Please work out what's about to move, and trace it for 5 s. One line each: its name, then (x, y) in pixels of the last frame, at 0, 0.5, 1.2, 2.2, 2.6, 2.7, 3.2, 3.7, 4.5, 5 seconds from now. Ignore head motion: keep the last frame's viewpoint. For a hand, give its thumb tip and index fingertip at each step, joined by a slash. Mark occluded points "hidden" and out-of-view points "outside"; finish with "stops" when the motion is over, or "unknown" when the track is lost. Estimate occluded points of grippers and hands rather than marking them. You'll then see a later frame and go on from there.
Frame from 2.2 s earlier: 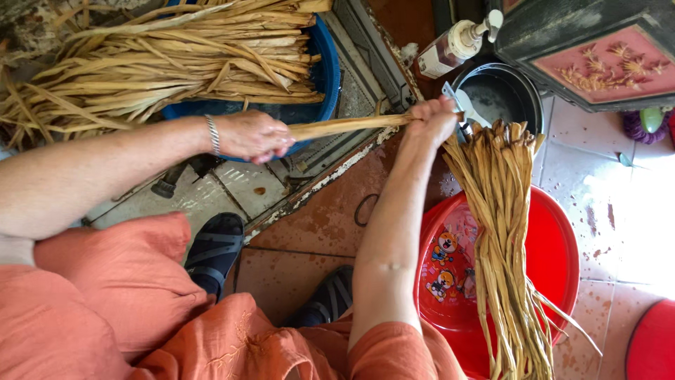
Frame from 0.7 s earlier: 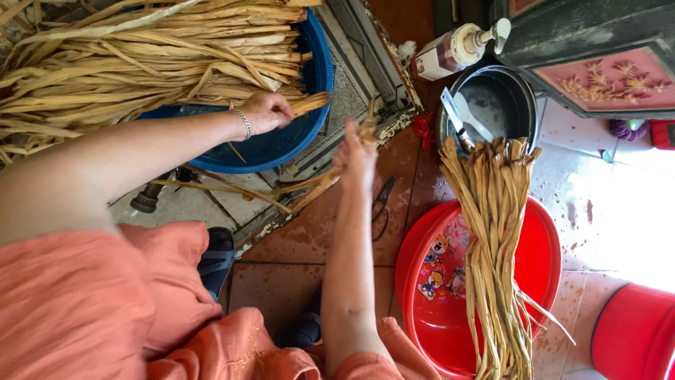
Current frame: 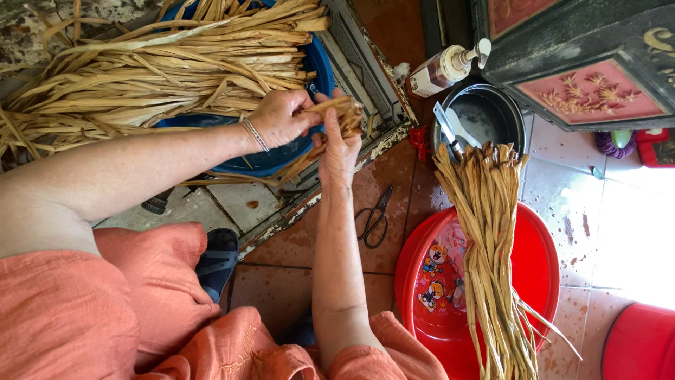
black metal scissors: (376, 215) (376, 215) (376, 215) (381, 211) (336, 156) (317, 147) (291, 144) (301, 154) (317, 161) (328, 169)
small bunch of dried plant strips: (314, 151) (316, 153) (295, 148) (284, 109) (274, 103) (278, 107) (277, 119) (287, 127) (282, 158) (285, 165)
left hand: (321, 120)/(309, 120) (317, 124)/(313, 122) (325, 135)/(324, 133) (311, 87)/(315, 80) (295, 81)/(303, 69) (298, 84)/(304, 71) (297, 85)/(300, 84) (311, 91)/(315, 93) (319, 123)/(316, 124) (326, 139)/(323, 138)
right hand: (330, 111)/(332, 97) (336, 115)/(339, 104) (353, 119)/(343, 103) (369, 208)/(386, 211) (333, 148)/(346, 134) (311, 138)/(329, 115) (269, 139)/(309, 106) (288, 141)/(317, 120) (312, 145)/(320, 125) (327, 153)/(335, 132)

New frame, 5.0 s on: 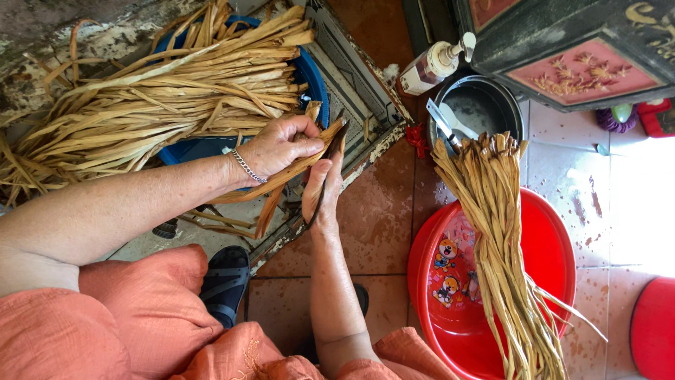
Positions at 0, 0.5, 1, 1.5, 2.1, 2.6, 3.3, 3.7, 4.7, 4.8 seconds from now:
black metal scissors: (326, 174) (388, 187) (378, 207) (385, 210) stops
small bunch of dried plant strips: (285, 175) (274, 179) (267, 178) (284, 178) (315, 169) (345, 145) (392, 131) (417, 128) (373, 72) (309, 131)
left hand: (321, 145)/(319, 145) (313, 146)/(315, 141) (308, 146)/(312, 80) (321, 157)/(319, 135) (321, 162)/(316, 154) (331, 159)/(316, 161) (289, 161)/(274, 161) (228, 165)/(229, 148) (223, 128)/(198, 96) (217, 151)/(208, 152)
right hand: (324, 158)/(330, 138) (384, 174)/(406, 175) (374, 180)/(385, 181) (354, 138)/(337, 124) (399, 131)/(387, 124) (423, 100)/(406, 98) (596, 73)/(575, 65) outside/(670, 77) (490, 10)/(490, 7) (350, 64)/(359, 58)

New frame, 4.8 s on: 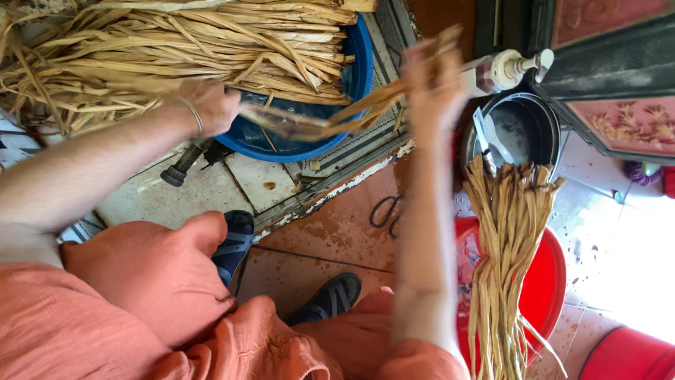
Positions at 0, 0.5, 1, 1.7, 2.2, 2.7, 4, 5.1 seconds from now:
small bunch of dried plant strips: (348, 114) (269, 126) (284, 137) (392, 107) (522, 161) (585, 245) (499, 248) hidden
large pile of dried plant strips: (190, 51) (190, 51) (190, 51) (190, 51) (190, 51) (190, 51) (190, 51) (172, 39)
left hand: (243, 110)/(233, 108) (231, 114)/(227, 121) (239, 113)/(238, 111) (454, 64)/(446, 42) unknown
right hand: (415, 54)/(425, 49) (253, 138)/(253, 132) (318, 101)/(327, 92) (446, 102)/(487, 46) (502, 198)/(497, 177) (632, 336)/(644, 342) (515, 232)/(529, 229) (493, 189)/(500, 177)

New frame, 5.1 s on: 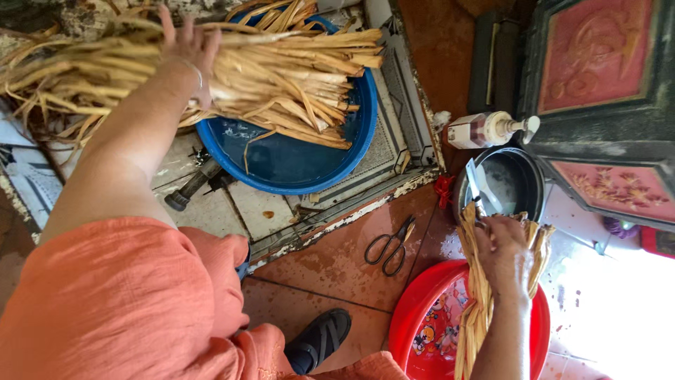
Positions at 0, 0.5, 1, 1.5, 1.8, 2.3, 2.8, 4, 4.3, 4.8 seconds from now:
large pile of dried plant strips: (195, 74) (190, 72) (181, 112) (190, 118) (199, 110) (199, 99) (166, 87) stops
thin bunch of dried plant strips: hidden hidden hidden hidden hidden hidden (300, 111) (350, 3) (355, 48) (347, 57)
left hand: (205, 111)/(222, 24) (202, 52)/(208, 33) (224, 170)/(224, 100) (274, 191)/(305, 134) (269, 136)/(302, 123) (278, 124)/(304, 113) (306, 123)/(303, 106) (349, 1)/(346, 29) (307, 72)/(303, 92) (252, 89)/(248, 104)
right hand: (475, 232)/(482, 222) (457, 209)/(464, 195) (436, 215)/(441, 203) (404, 221)/(407, 209) (391, 223)/(393, 213) (342, 232)/(344, 218) (342, 145)/(337, 144) outside outside outside

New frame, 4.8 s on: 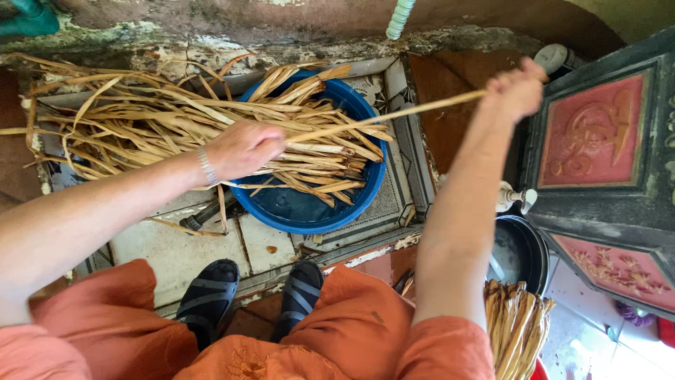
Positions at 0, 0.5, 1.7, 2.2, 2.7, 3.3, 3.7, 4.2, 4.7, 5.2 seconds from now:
thin bunch of dried plant strips: (364, 122) (381, 149) (353, 132) (347, 124) (335, 124) (365, 117) (382, 137) (377, 148) (370, 147) (384, 168)
left hand: (277, 142)/(271, 153) (193, 189)/(197, 184) (339, 104)/(342, 99) (355, 63)/(358, 85) (348, 72)/(350, 82) (340, 144)/(332, 145) (323, 176)/(316, 172) (284, 199)/(279, 196) (261, 184)/(260, 180) (305, 125)/(306, 124)
right hand: (537, 59)/(530, 66) (551, 75)/(541, 73) (369, 59)/(362, 57) (367, 37)/(354, 46) (368, 26)/(358, 32) (436, 43)/(420, 41) (487, 63)/(477, 58) (518, 70)/(507, 67) (472, 66)/(457, 69) (396, 77)/(394, 83)

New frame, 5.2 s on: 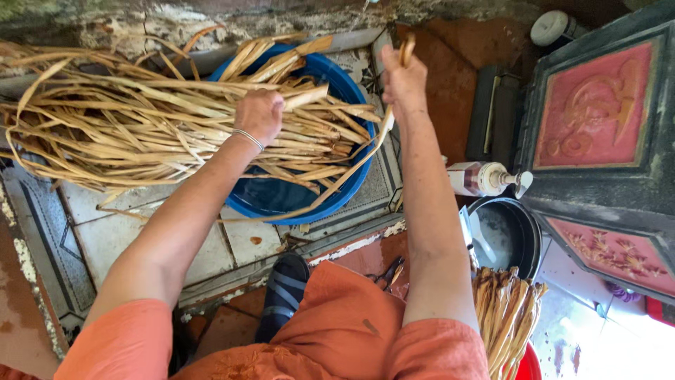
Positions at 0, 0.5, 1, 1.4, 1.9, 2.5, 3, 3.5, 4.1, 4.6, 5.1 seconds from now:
thin bunch of dried plant strips: (371, 150) (339, 104) (327, 109) (360, 79) (361, 119) (378, 153) (369, 159) (340, 123) (341, 104) (348, 81) (359, 110)
left hand: (285, 104)/(285, 103) (349, 36)/(348, 46) (342, 41)/(346, 57) (344, 92)/(346, 108) (302, 162)/(300, 166) (236, 193)/(236, 184) (279, 134)/(279, 129) (321, 73)/(323, 78) (347, 49)/(350, 72) (319, 107)/(317, 115) (304, 154)/(300, 154)
right hand: (382, 48)/(381, 55) (356, 9)/(339, 13) (357, 5)/(335, 17) outside/(391, 10) (495, 37)/(465, 39) (509, 60)/(493, 77) (402, 55)/(405, 57) (343, 32)/(335, 32) (372, 3)/(355, 11) (399, 8)/(383, 15) (448, 36)/(433, 32)

